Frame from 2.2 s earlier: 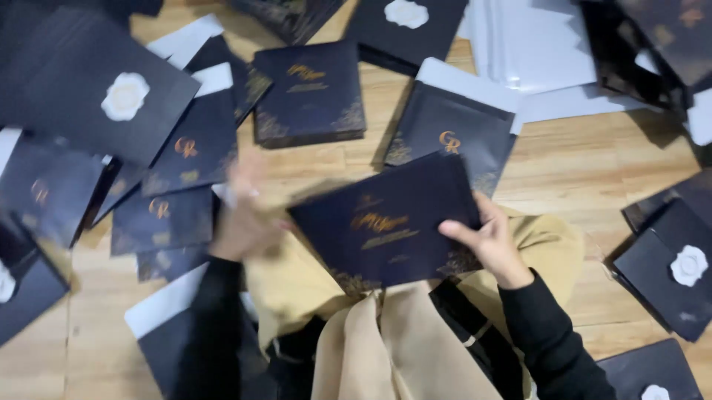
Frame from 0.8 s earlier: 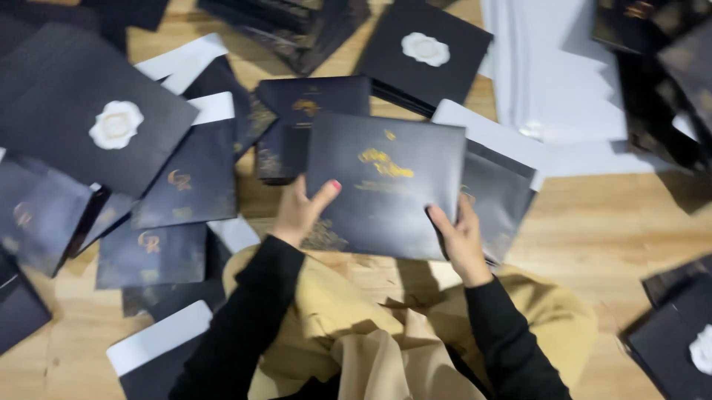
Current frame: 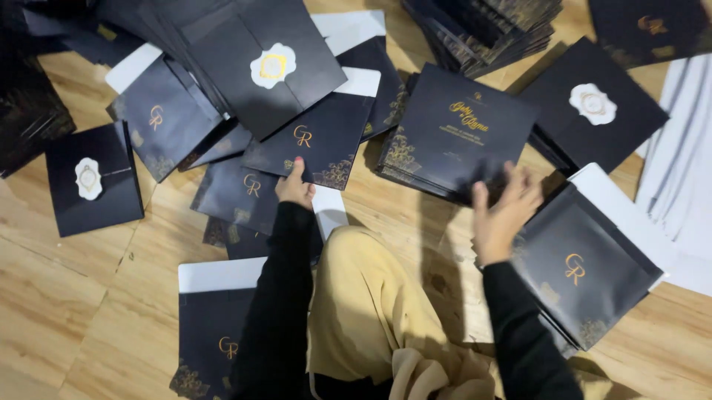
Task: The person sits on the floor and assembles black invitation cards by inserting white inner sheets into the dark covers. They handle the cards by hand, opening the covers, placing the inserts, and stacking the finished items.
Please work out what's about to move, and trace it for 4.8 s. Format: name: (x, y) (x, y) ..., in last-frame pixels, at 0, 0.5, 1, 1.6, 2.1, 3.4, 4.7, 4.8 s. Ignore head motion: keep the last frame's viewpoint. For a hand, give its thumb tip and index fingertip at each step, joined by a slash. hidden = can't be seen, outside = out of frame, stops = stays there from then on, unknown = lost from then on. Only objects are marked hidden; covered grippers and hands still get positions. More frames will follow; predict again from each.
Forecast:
dark GR envelope with white flap: (311, 131) (428, 219) (596, 263) (602, 288) (602, 288) hidden hidden hidden
dark GR envelope with white flap: (239, 194) (239, 194) (261, 184) (274, 178) (264, 232) (676, 285) (608, 294) (608, 294)
dark GR envelope with white flap: (243, 237) (243, 237) (243, 237) (243, 237) (243, 237) (243, 237) (299, 218) (297, 229)
left hand: (302, 159)/(290, 174) (373, 293)/(391, 301) (225, 199)/(203, 204) (234, 200)/(217, 204) (219, 261)/(212, 266) (416, 192)/(404, 147) (260, 260)/(252, 244) (260, 267)/(257, 263)
right hand: (473, 186)/(502, 164) (484, 274)/(490, 246) (609, 370)/(615, 328) (539, 298)/(554, 282) (470, 332)/(469, 308) (703, 319)/outside (439, 288)/(429, 268) (436, 281)/(409, 265)

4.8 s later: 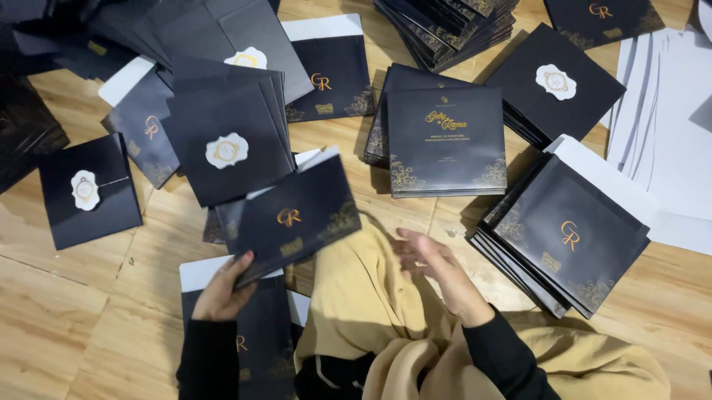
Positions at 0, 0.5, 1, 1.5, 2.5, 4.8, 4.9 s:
dark GR envelope with white flap: (291, 213) (603, 191) (593, 212) (593, 212) hidden hidden hidden
dark GR envelope with white flap: (326, 72) (326, 72) (325, 68) (327, 67) (587, 209) hidden hidden
dark GR envelope with white flap: hidden (257, 218) (257, 218) (257, 218) (271, 218) (579, 217) (565, 215)
left hand: (259, 250)/(256, 250) (339, 138)/(360, 146) (302, 108)/(282, 119) (304, 113)/(286, 128) (220, 217)/(215, 225) (258, 207)/(220, 218) (256, 207)/(222, 214)
right hand: (423, 237)/(399, 231) (635, 263)/(636, 241) (493, 159)/(489, 143) (358, 88)/(369, 92) (626, 299)/(629, 298) (685, 269)/(687, 267) (602, 257)/(634, 250)

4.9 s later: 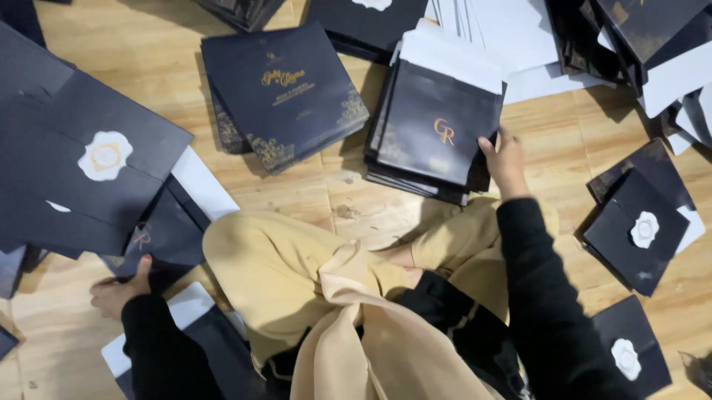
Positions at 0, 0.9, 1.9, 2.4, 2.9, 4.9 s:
dark GR envelope with white flap: (443, 117) (415, 121) hidden hidden hidden hidden
dark GR envelope with white flap: (169, 231) (184, 206) (345, 154) (441, 122) (441, 122) hidden
dark GR envelope with white flap: outside outside outside outside (531, 45) hidden
left hand: (147, 255)/(111, 282) (153, 241)/(138, 252) (23, 274)/(13, 273) outside (173, 299)/(164, 313) outside
right hand: (482, 139)/(503, 120) (194, 222)/(218, 227) unknown

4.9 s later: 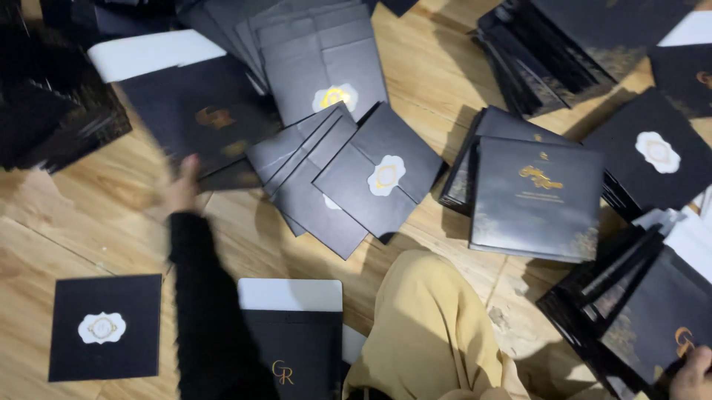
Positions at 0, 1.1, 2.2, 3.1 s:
dark GR envelope with white flap: (200, 111) outside hidden hidden
dark GR envelope with white flap: (293, 350) (293, 350) (288, 359) (300, 380)
left hand: (195, 158)/(177, 162) (695, 336)/(660, 263) (277, 382)/(222, 380) (272, 396)/(243, 370)

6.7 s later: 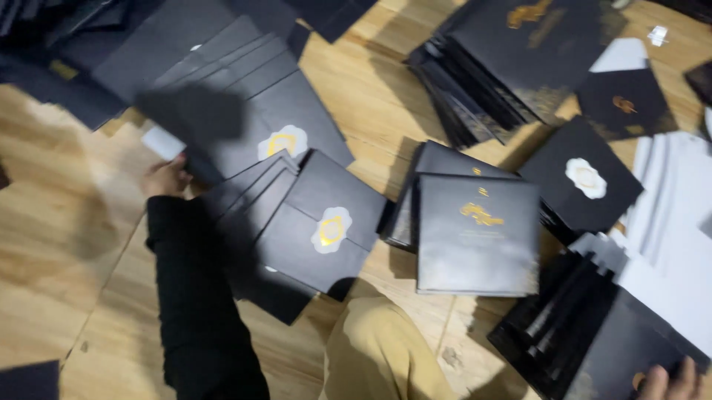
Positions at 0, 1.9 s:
dark GR envelope with white flap: (180, 150) outside
left hand: (184, 155)/(175, 162) (607, 304)/(593, 283)

